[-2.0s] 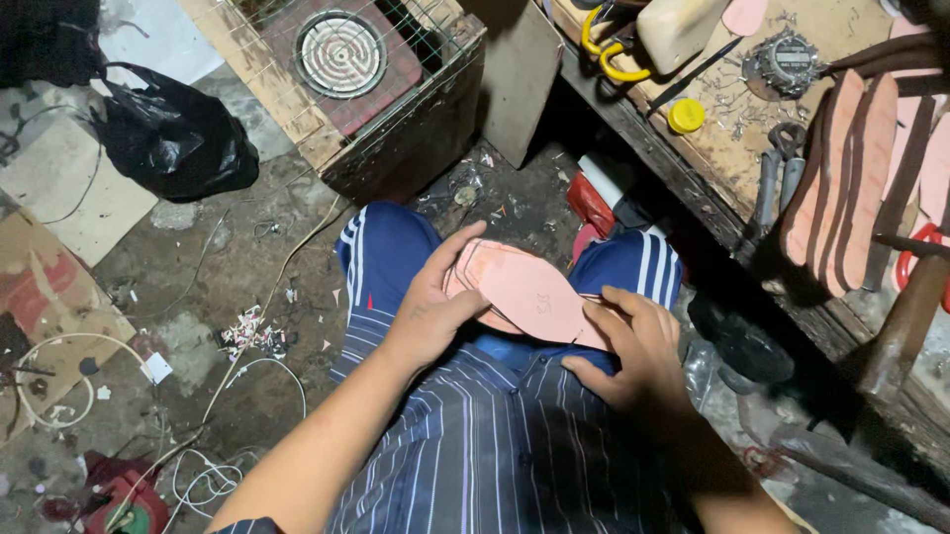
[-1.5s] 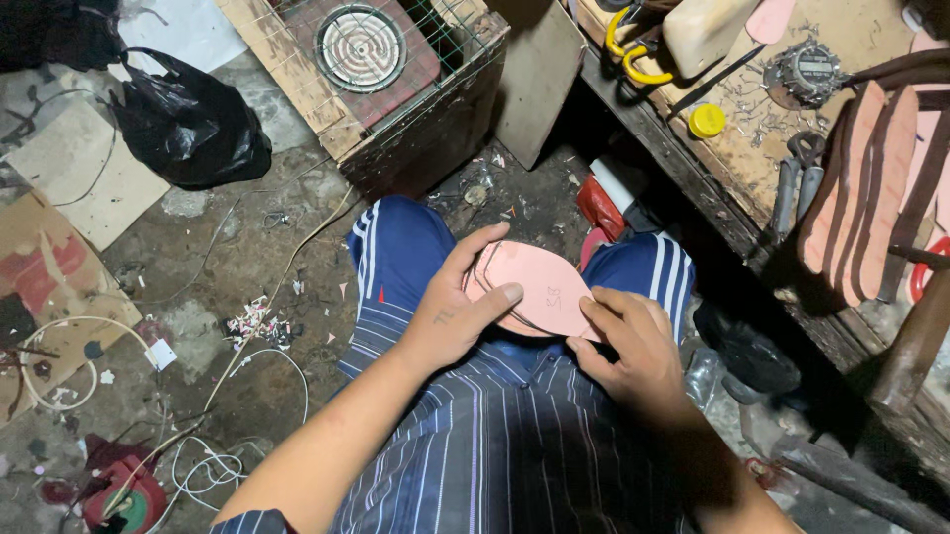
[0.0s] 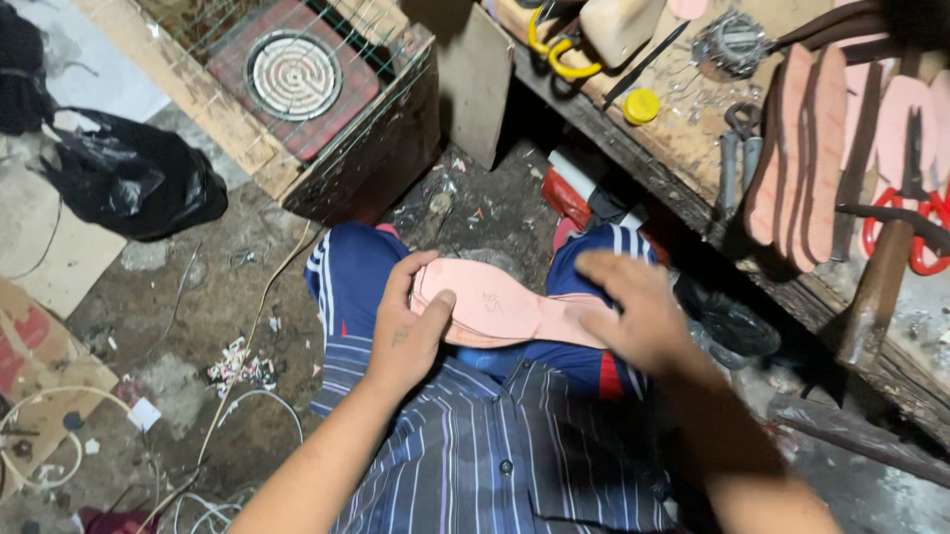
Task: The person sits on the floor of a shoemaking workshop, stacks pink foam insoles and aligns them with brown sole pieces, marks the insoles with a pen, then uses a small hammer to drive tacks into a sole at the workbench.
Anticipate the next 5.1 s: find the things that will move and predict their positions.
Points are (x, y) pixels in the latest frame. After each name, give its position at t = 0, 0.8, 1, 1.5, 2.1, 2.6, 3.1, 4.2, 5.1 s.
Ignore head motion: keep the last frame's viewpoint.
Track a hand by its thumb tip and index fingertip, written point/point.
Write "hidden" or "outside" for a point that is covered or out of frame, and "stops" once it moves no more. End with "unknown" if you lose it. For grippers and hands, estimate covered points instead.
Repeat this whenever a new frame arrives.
black pen: (646, 62) (691, 228) (703, 274) (669, 145) (723, 116) (618, 338) (613, 332) (567, 335) outside
pink notched insole template: (512, 307) (511, 310) (508, 309) (518, 315) (515, 315) (504, 311) (505, 311) (527, 315) (928, 203)
pink foam insole: (497, 329) (503, 334) (510, 336) (538, 354) (519, 346) (514, 330) (515, 328) (614, 335) (869, 245)
left hand: (447, 298)/(436, 259) (442, 298)/(427, 259) (438, 298)/(425, 259) (450, 303)/(434, 263) (446, 305)/(430, 266) (442, 302)/(427, 263) (446, 300)/(430, 262) (434, 281)/(446, 256) (448, 291)/(453, 263)
right hand: (577, 310)/(583, 265) (803, 136)/(801, 119) (766, 254)/(772, 242) (645, 161)/(631, 149) (668, 137)/(654, 121) (562, 334)/(563, 321) (560, 330)/(563, 321) (577, 359)/(579, 297) (899, 286)/(941, 278)

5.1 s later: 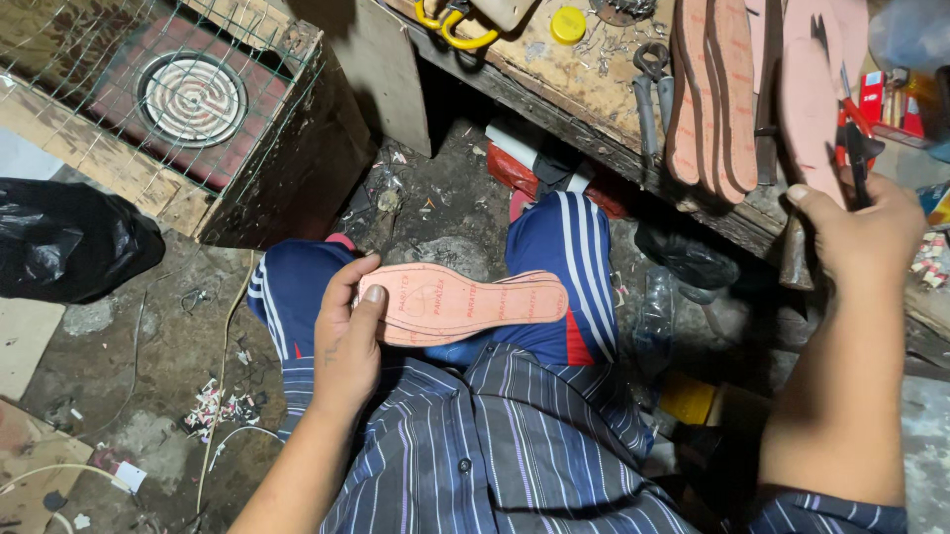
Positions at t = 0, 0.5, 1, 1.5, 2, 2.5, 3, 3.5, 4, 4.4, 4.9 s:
black pen: (857, 163) (898, 135) (513, 306) (511, 303) (508, 299) (525, 301) (576, 288) (559, 293) (554, 301) (505, 310) (694, 235)
pink notched insole template: (810, 119) (828, 100) (460, 295) (461, 292) (460, 289) (461, 292) (457, 292) (458, 294) (458, 295) (456, 296) (760, 113)
pink foam insole: (723, 176) (800, 137) (707, 146) stops
pink foam insole: (466, 303) (461, 299) (423, 325) (424, 323) (426, 320) (430, 320) (427, 322) (428, 323) (427, 323) (425, 325) hidden
left hand: (377, 290)/(380, 262) (377, 294)/(370, 260) (409, 306)/(374, 252) (408, 296)/(379, 251) (407, 291)/(382, 254) (398, 290)/(379, 256) (394, 290)/(375, 259) (397, 292)/(377, 260) (395, 290)/(375, 259) (391, 290)/(372, 257) (369, 282)/(375, 258)
right hand: (798, 201)/(833, 186) (817, 182)/(871, 159) (516, 335)/(509, 281) (512, 334)/(506, 280) (512, 330)/(507, 276) (530, 328)/(527, 278) (527, 297)/(521, 284) (516, 300)/(507, 296) (512, 313)/(507, 307) (508, 342)/(513, 283) (748, 229)/(795, 193)

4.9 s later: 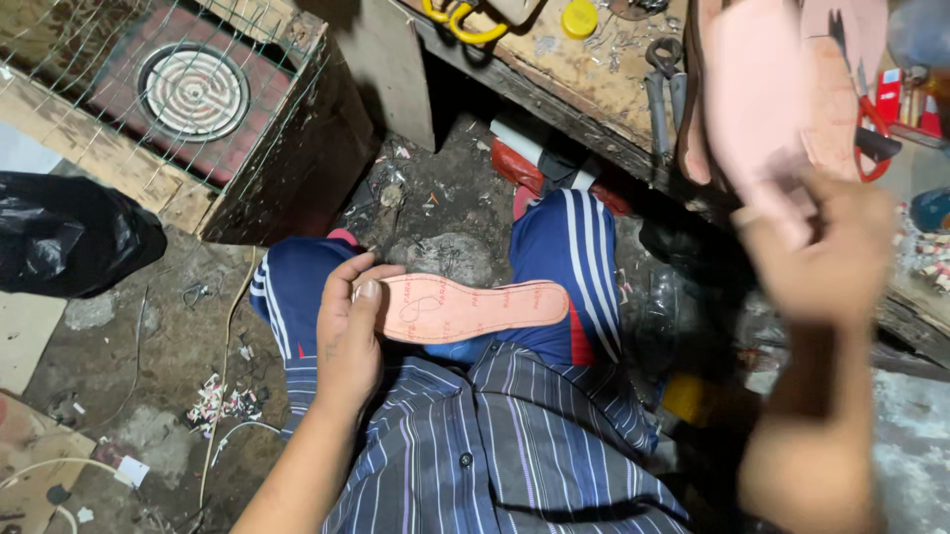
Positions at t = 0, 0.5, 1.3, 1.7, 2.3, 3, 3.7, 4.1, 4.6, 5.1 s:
black pen: (693, 234) (900, 151) (511, 306) (500, 308) (522, 308) (549, 308) (576, 297) (521, 308) (870, 162) (885, 157)
pink notched insole template: (760, 111) (871, 90) (454, 289) (452, 289) (451, 292) (452, 290) (451, 292) (458, 302) (849, 96) (833, 124)
pink foam insole: (469, 307) (468, 298) (420, 306) (419, 305) (427, 300) (431, 300) (429, 301) (422, 324) (667, 204) (805, 137)
pink foam insole: hidden hidden hidden hidden hidden hidden hidden (435, 336) (456, 315) (459, 312)
left hand: (369, 282)/(375, 258) (382, 301)/(375, 258) (397, 291)/(377, 243) (391, 293)/(377, 248) (389, 292)/(375, 254) (388, 291)/(376, 255) (389, 292)/(373, 254) (393, 321)/(381, 248) (387, 301)/(383, 251) (382, 296)/(384, 251)
right hand: (747, 228)/(794, 192) (842, 197)/(891, 160) (513, 328)/(512, 277) (510, 325)/(507, 276) (550, 304)/(536, 285) (508, 317)/(506, 315) (525, 300)/(513, 294) (504, 348)/(499, 293) (811, 200)/(869, 161) (826, 184)/(874, 166)

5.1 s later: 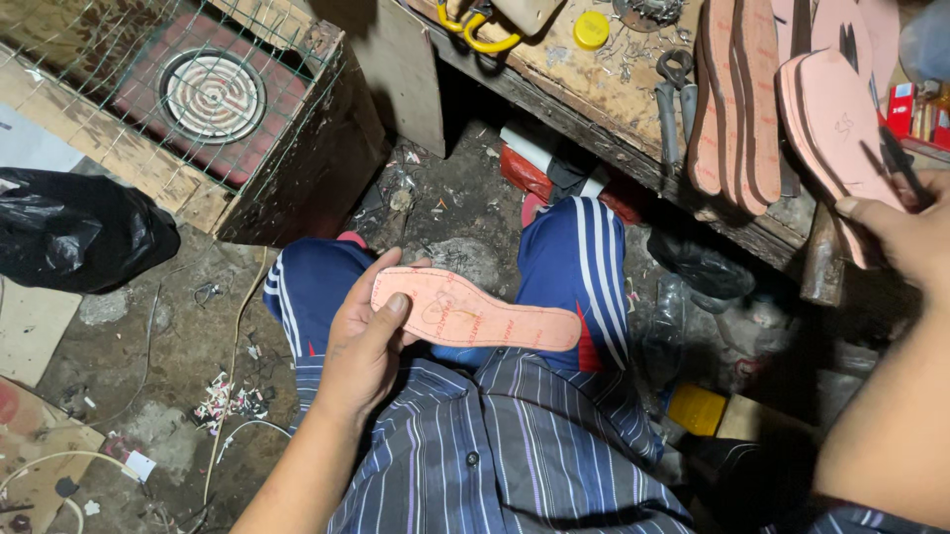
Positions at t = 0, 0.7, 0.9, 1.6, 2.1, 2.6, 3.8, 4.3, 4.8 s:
black pen: (902, 166) (529, 327) (519, 324) (516, 319) (620, 279) (563, 313) (566, 307) (933, 148) (827, 216)
pink notched insole template: (849, 133) (449, 306) (437, 309) (441, 307) (442, 305) (445, 304) (530, 274) (900, 105) (940, 113)
pink foam insole: (821, 145) (780, 127) (780, 127) (780, 127) (780, 127) (780, 127) (780, 127) (780, 127) hidden
pink foam insole: (473, 314) (419, 318) (412, 320) (422, 314) (426, 312) (436, 310) (542, 277) (897, 112) outside
stack of pink insoles: (735, 98) (735, 98) (735, 98) (735, 98) (735, 98) (735, 98) (735, 98) (735, 98) (766, 65)
left hand: (399, 297)/(401, 253) (414, 301)/(411, 258) (411, 298)/(412, 259) (405, 294)/(411, 268) (401, 292)/(404, 268) (403, 293)/(407, 269) (394, 293)/(410, 260) (335, 285)/(352, 264) (341, 281)/(356, 260)
right hand: (842, 192)/(891, 175) (518, 350)/(533, 299) (511, 347)/(523, 296) (516, 352)/(523, 292) (556, 308)/(542, 295) (525, 310)/(516, 301) (582, 315)/(591, 265) (901, 196)/(945, 162) (747, 188)/(784, 127)

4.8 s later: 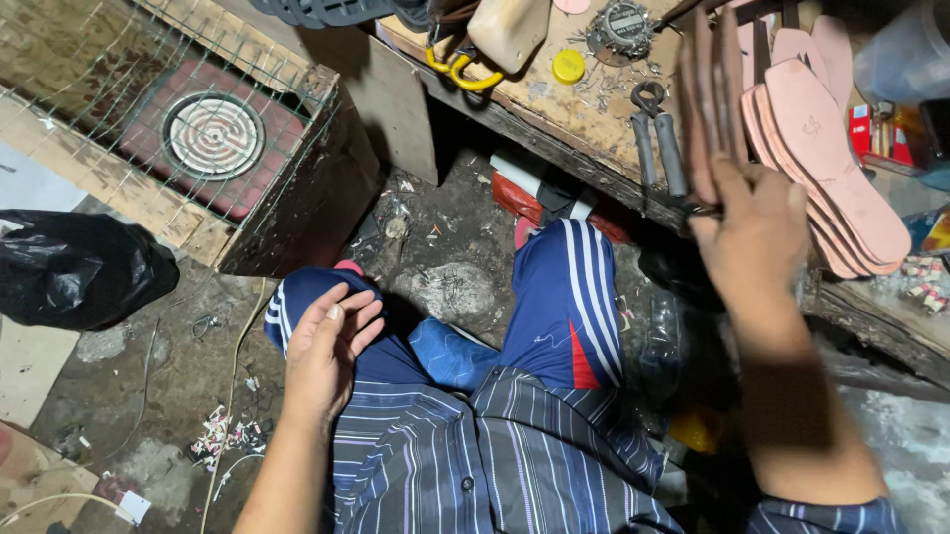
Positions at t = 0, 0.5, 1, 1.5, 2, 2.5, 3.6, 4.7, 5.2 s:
black pen: (765, 238) (654, 314) (518, 407) (522, 350) (872, 193) (883, 187) (527, 337) (532, 338) (621, 294)
pink notched insole template: (831, 156) (831, 156) (831, 156) (831, 156) (833, 141) (835, 127) (433, 329) (439, 332) (448, 333)
stack of pink insoles: (712, 104) (718, 125) (365, 295) (460, 306) (470, 326) (469, 323) (461, 336) (467, 339) (473, 341)
pink foam insole: hidden hidden (366, 280) (460, 297) (476, 322) (473, 318) hidden hidden hidden
left hand: (333, 308)/(348, 288) (369, 311)/(380, 284) (395, 316)/(400, 261) (410, 312)/(370, 255) (414, 323)/(394, 280) (408, 321)/(386, 276) (418, 358)/(399, 288) (408, 337)/(392, 301) (406, 338)/(394, 304)
right hand: (697, 214)/(722, 160) (729, 227)/(742, 194) (478, 426)/(468, 313) (525, 376)/(523, 285) (848, 219)/(894, 183) (831, 213)/(869, 202) (516, 360)/(528, 302) (527, 363)/(537, 306) (571, 320)/(551, 318)

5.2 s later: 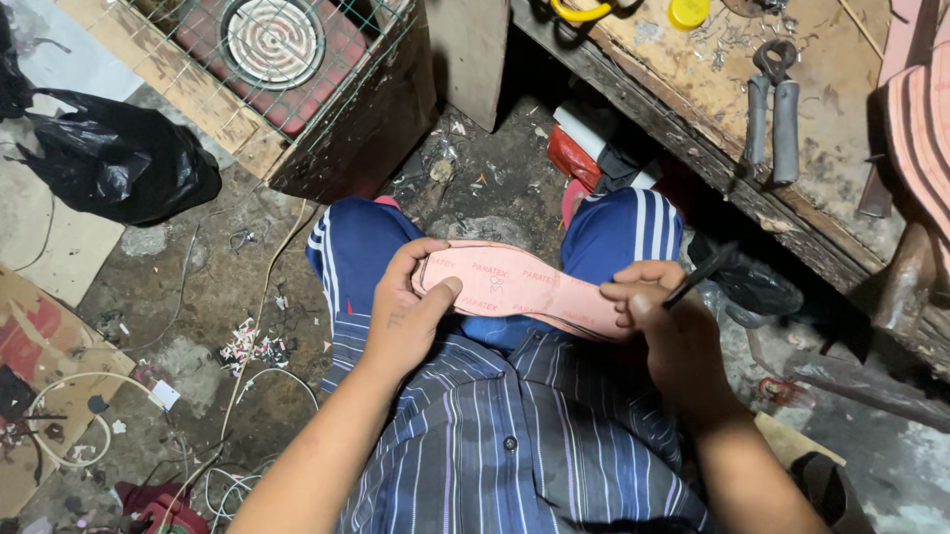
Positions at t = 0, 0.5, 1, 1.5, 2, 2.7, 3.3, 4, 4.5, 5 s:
black pen: (695, 277) (641, 309) (636, 308) (661, 317) (590, 308) (892, 148) (913, 137) (876, 192) (855, 192) (738, 269)
pink notched insole template: (520, 288) (520, 287) (518, 289) (516, 287) (539, 286) (847, 97) (863, 102) (869, 112) (855, 114) (570, 268)
pink foam insole: hidden hidden hidden hidden hidden (836, 102) (852, 107) (858, 115) (846, 119) (850, 120)
right hand: (633, 296)/(609, 290) (588, 299)/(581, 290) (578, 311)/(575, 306) (600, 308)/(586, 301) (573, 326)/(594, 278) (825, 190)/(868, 175) (832, 190)/(896, 182) (823, 225)/(846, 217) (831, 227)/(875, 219) (688, 300)/(676, 295)

